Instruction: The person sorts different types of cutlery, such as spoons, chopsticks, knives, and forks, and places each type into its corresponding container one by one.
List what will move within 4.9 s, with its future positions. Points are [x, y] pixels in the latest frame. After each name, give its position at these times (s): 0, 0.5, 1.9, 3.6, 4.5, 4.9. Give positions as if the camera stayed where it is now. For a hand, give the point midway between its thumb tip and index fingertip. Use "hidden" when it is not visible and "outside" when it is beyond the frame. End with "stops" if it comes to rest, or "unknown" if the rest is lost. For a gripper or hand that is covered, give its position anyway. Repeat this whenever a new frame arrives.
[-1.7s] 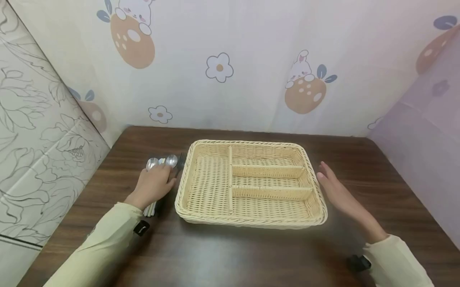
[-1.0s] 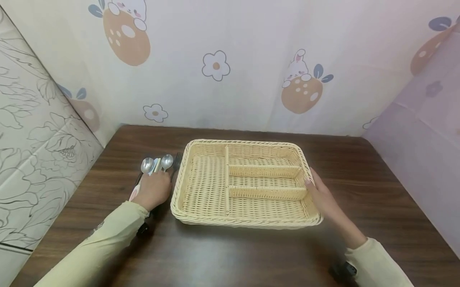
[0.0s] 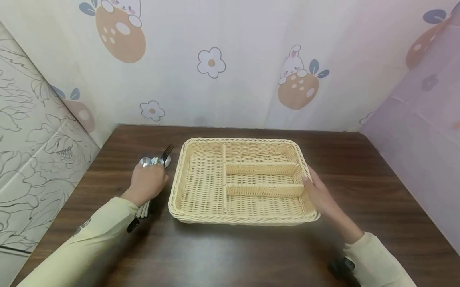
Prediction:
dark metal fork: [155, 174] [158, 165] [201, 174] hidden [202, 181] [202, 181]
left hand: [166, 178] [166, 170] [202, 176] unknown

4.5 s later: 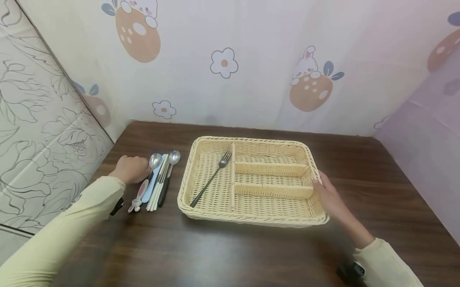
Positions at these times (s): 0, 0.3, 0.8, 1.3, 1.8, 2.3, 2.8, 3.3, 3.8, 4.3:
purple metal fork: [139, 179] [138, 179] [138, 179] [137, 178] [136, 171] [152, 168] [195, 168] [211, 171] [211, 175] [210, 176]
left hand: [151, 171] [149, 173] [150, 176] [141, 175] [143, 167] [172, 161] [200, 157] [219, 167] stops

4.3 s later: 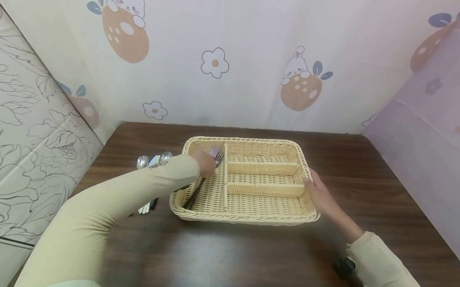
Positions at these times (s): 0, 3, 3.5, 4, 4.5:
spoon with pink bunny handle: [135, 184] [129, 186] [126, 173] [143, 154] [167, 154]
left hand: [212, 170] [140, 179] [141, 169] [152, 156] [172, 155]

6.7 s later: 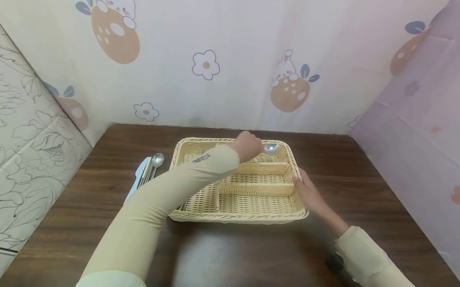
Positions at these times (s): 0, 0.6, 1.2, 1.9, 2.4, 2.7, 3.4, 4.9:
spoon with pink bunny handle: [251, 149] [257, 153] [253, 156] stops
left hand: [260, 151] [266, 154] [261, 157] [261, 157] [260, 157] [261, 151] [192, 137] [159, 175]

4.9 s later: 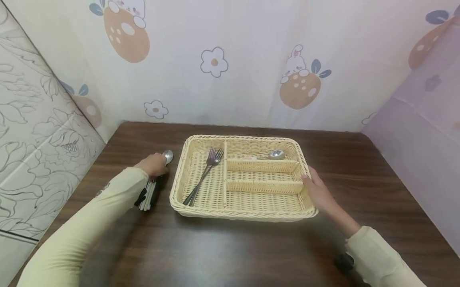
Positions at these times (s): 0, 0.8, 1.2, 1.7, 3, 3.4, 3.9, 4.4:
spoon with black handle: [160, 175] [157, 171] [155, 166] [155, 154] [179, 141] [188, 138] [205, 137] [222, 140]
left hand: [168, 171] [166, 165] [165, 160] [170, 150] [193, 140] [202, 139] [218, 139] [235, 142]

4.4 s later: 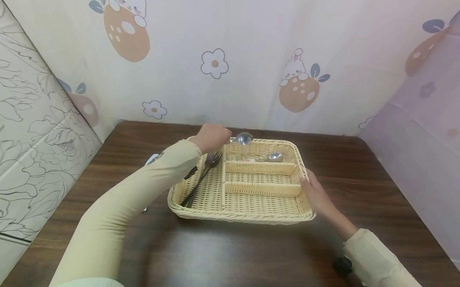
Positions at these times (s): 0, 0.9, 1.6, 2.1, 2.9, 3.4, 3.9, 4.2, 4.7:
spoon with black handle: [221, 141] [246, 141] [259, 147] [259, 155] stops
left hand: [234, 143] [259, 143] [271, 150] [267, 156] [267, 162] [266, 157] [204, 138] [166, 152] [147, 173]

